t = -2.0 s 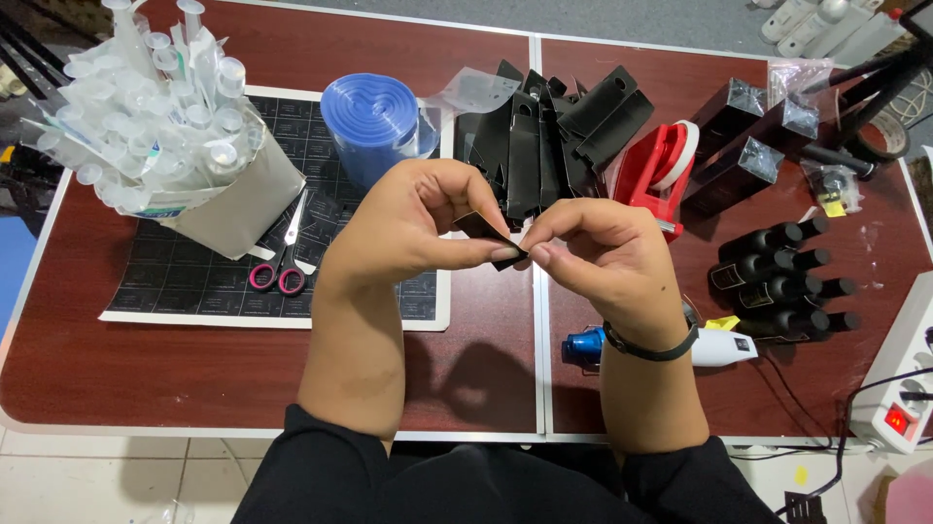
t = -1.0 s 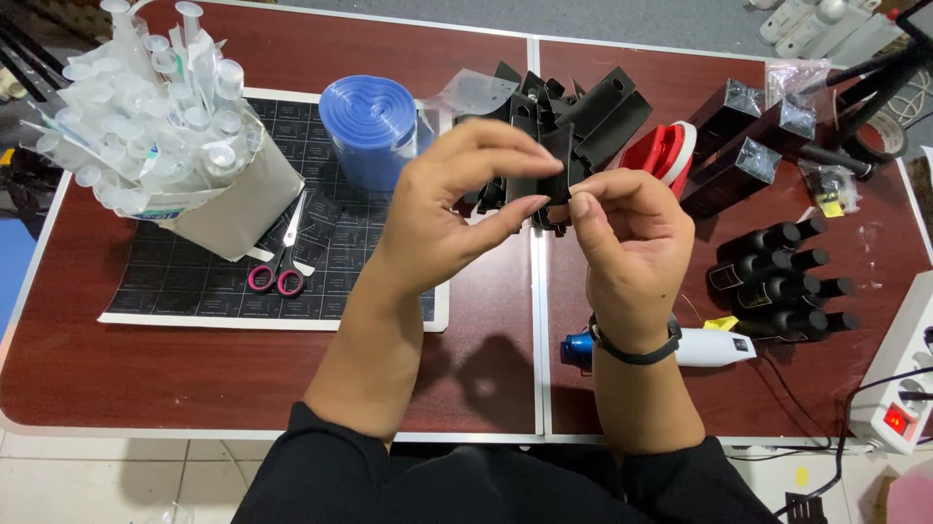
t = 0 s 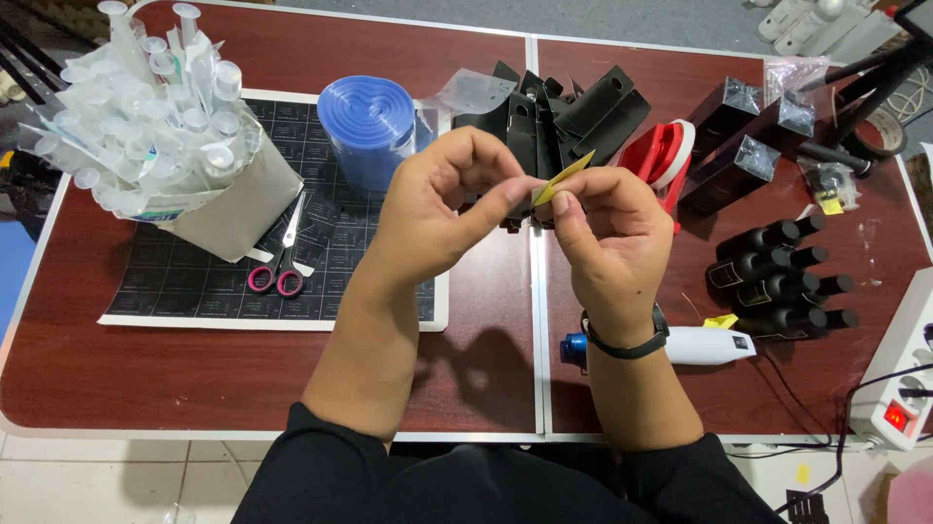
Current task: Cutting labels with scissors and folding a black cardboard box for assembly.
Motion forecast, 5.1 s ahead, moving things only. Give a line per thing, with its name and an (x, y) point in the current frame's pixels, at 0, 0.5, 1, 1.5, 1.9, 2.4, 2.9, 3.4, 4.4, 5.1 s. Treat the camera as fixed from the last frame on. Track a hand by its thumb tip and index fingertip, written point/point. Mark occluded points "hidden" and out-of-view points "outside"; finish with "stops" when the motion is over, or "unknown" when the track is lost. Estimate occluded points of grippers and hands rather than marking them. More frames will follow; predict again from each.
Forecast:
black label sticker: (557, 179) (535, 183) (502, 148) (466, 130) (469, 135) (489, 154) (526, 178) (542, 231) (513, 283) (518, 226)
yellow label backing paper: (564, 178) (556, 181) (564, 166) (561, 169) (534, 211) (522, 236) (593, 257) (727, 321) stops
left hand: (526, 184)/(517, 181) (521, 180)/(507, 179) (469, 138)/(453, 150) (428, 127)/(418, 133) (429, 129)/(423, 136) (447, 145)/(441, 150) (488, 163)/(478, 171) (524, 206)/(521, 214) (476, 224)/(492, 261) (399, 122)/(382, 69)
right hand: (559, 196)/(556, 198) (565, 194)/(565, 193) (603, 170)/(600, 170) (585, 164)/(606, 133) (544, 205)/(559, 197) (489, 233)/(504, 226) (556, 209)/(538, 207) (721, 233)/(701, 211) (504, 251)/(500, 251) (542, 207)/(543, 203)

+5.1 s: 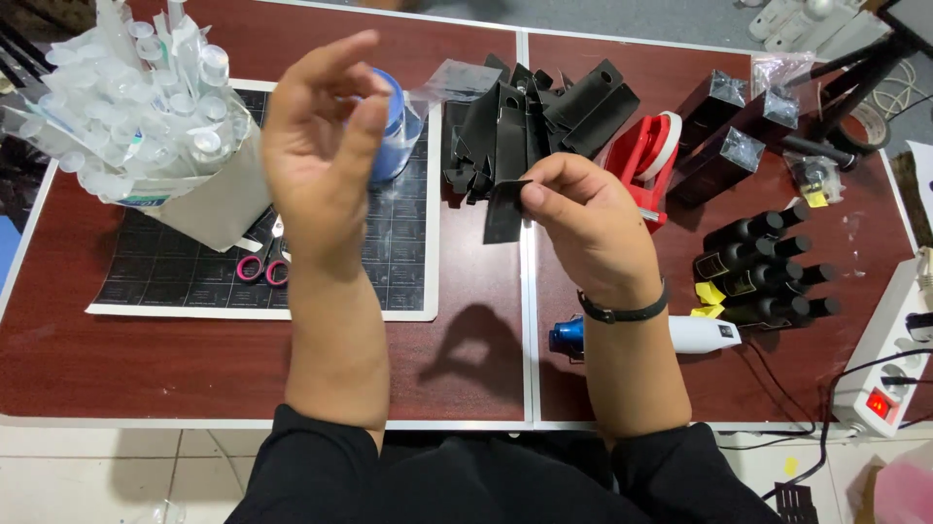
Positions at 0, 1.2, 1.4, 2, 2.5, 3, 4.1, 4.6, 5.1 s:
black label sticker: (504, 211) (441, 211) (438, 211) (448, 210) (437, 211) (438, 216) (412, 193) (458, 307) (469, 322)
left hand: (383, 101)/(365, 48) (479, 125)/(470, 69) (474, 125)/(465, 67) (470, 130)/(471, 72) (471, 131)/(464, 74) (478, 144)/(475, 85) (421, 139)/(419, 79) (499, 265)/(504, 238) (500, 276)/(508, 259)
right hand: (527, 191)/(529, 188) (476, 202)/(465, 205) (473, 204)/(465, 201) (455, 212)/(477, 198) (452, 216)/(471, 187) (451, 219)/(443, 178) (376, 299)/(395, 221) (665, 271)/(671, 256) (690, 281)/(683, 271)

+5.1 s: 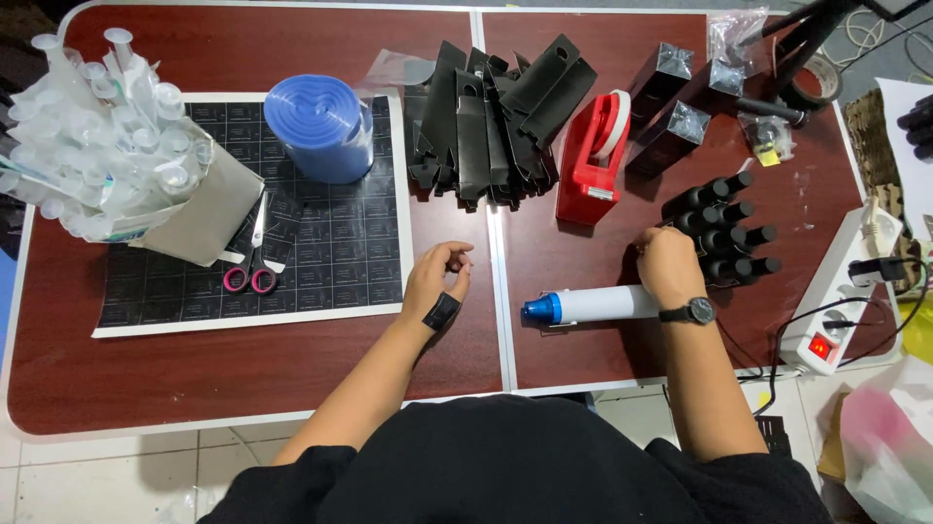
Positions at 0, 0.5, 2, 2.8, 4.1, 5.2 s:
black label sticker: (440, 311) (441, 313) (425, 213) (401, 217) (384, 241) (401, 205)
black cardboard folding box: (471, 134) (471, 134) (455, 133) (432, 173) (438, 208) (452, 159)
flat black cardboard box blank: (548, 89) (548, 89) (548, 89) (507, 113) (490, 108) (490, 108)
left hand: (465, 267)/(471, 251) (461, 270)/(470, 254) (461, 137)/(450, 141) (442, 149)/(437, 160) (424, 184)/(429, 181) (472, 176)/(419, 140)
right hand: (646, 251)/(640, 242) (675, 320)/(672, 317) (478, 189)/(477, 188) (537, 175)/(551, 154) (580, 325)/(583, 264) (457, 199)/(476, 153)

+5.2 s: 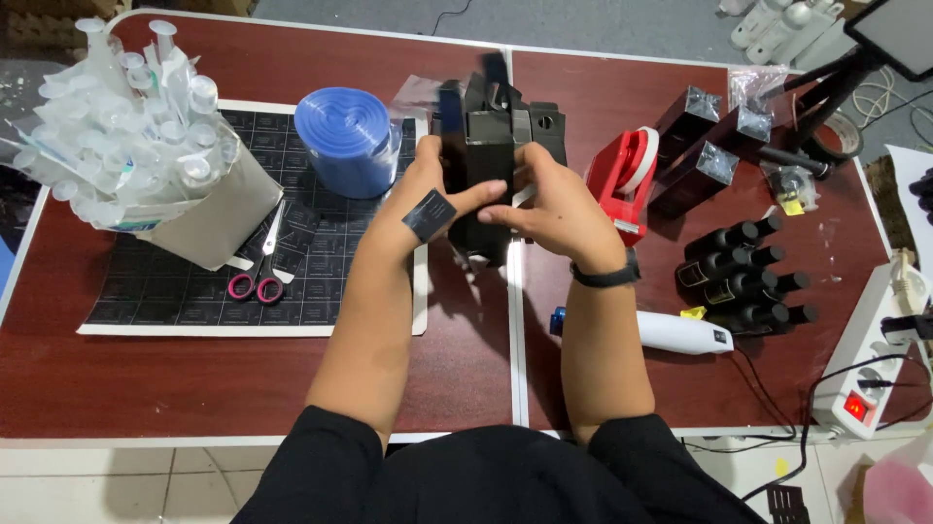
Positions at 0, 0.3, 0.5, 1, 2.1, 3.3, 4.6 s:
black label sticker: (429, 215) (394, 229) (386, 236) (380, 242) (389, 248) (383, 253) (378, 205)
black cardboard folding box: (483, 175) (478, 187) (477, 178) (485, 177) (478, 177) (494, 188) (461, 145)
left hand: (508, 189)/(452, 152) (488, 217)/(471, 154) (482, 230)/(472, 161) (480, 230)/(469, 152) (497, 249)/(484, 133) (491, 240)/(490, 179) (415, 103)/(433, 86)
right hand: (487, 214)/(508, 170) (488, 228)/(508, 128) (483, 230)/(503, 131) (498, 206)/(554, 142) (501, 185)/(497, 198) (526, 200)/(520, 190) (526, 222)/(509, 174)

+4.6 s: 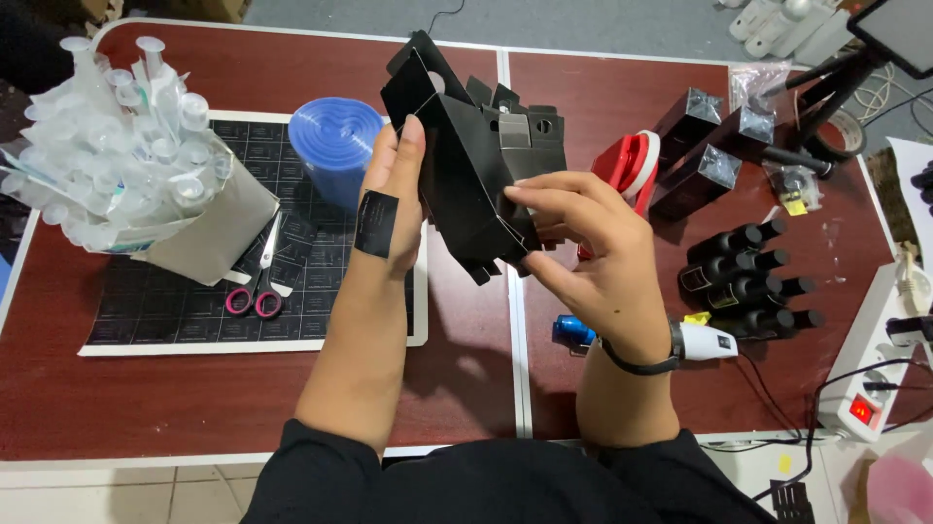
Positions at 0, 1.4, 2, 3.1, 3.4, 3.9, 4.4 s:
black label sticker: (376, 224) (401, 280) (400, 294) (409, 293) stops
black cardboard folding box: (459, 163) (499, 211) (494, 240) (485, 240) (481, 243) (488, 257) (496, 249)
left hand: (411, 121)/(429, 100) (513, 253)/(502, 157) (516, 280)/(527, 168) (520, 286)/(511, 176) (521, 289)/(517, 186) (524, 301)/(527, 185) (516, 288)/(509, 204)
right hand: (528, 242)/(510, 195) (583, 210)/(576, 186) (525, 252)/(554, 246) (527, 299)/(524, 261) (512, 309)/(518, 262) (512, 317)/(521, 279) (528, 278)/(539, 271)

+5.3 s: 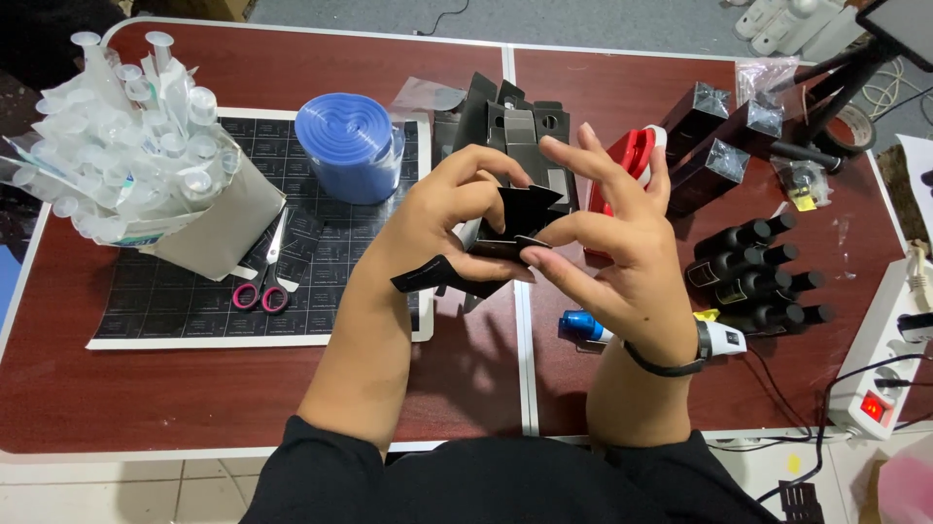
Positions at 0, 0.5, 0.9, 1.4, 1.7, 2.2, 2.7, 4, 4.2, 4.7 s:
black label sticker: (426, 275) (425, 277) (434, 276) (440, 274) (439, 276) (425, 276) (401, 262) (408, 278) (410, 280) (402, 287)
black cardboard folding box: (506, 233) (505, 240) (509, 227) (512, 218) (506, 227) (514, 243) (505, 228) (525, 225) (517, 215) (520, 230)
left hand: (527, 270)/(491, 233) (530, 273)/(521, 241) (536, 263)/(507, 189) (532, 246)/(501, 191) (540, 253)/(510, 185) (523, 222)/(526, 192) (478, 177)/(487, 183) (520, 255)/(546, 172) (525, 259)/(532, 163) (516, 270)/(540, 225)
right hand: (525, 254)/(539, 257) (523, 248)/(538, 249) (540, 221)/(558, 217) (523, 233)/(532, 233) (536, 214)/(530, 187) (570, 208)/(553, 183) (574, 197)/(574, 183) (576, 263)/(575, 231) (580, 262)/(591, 245) (580, 265)/(577, 204)

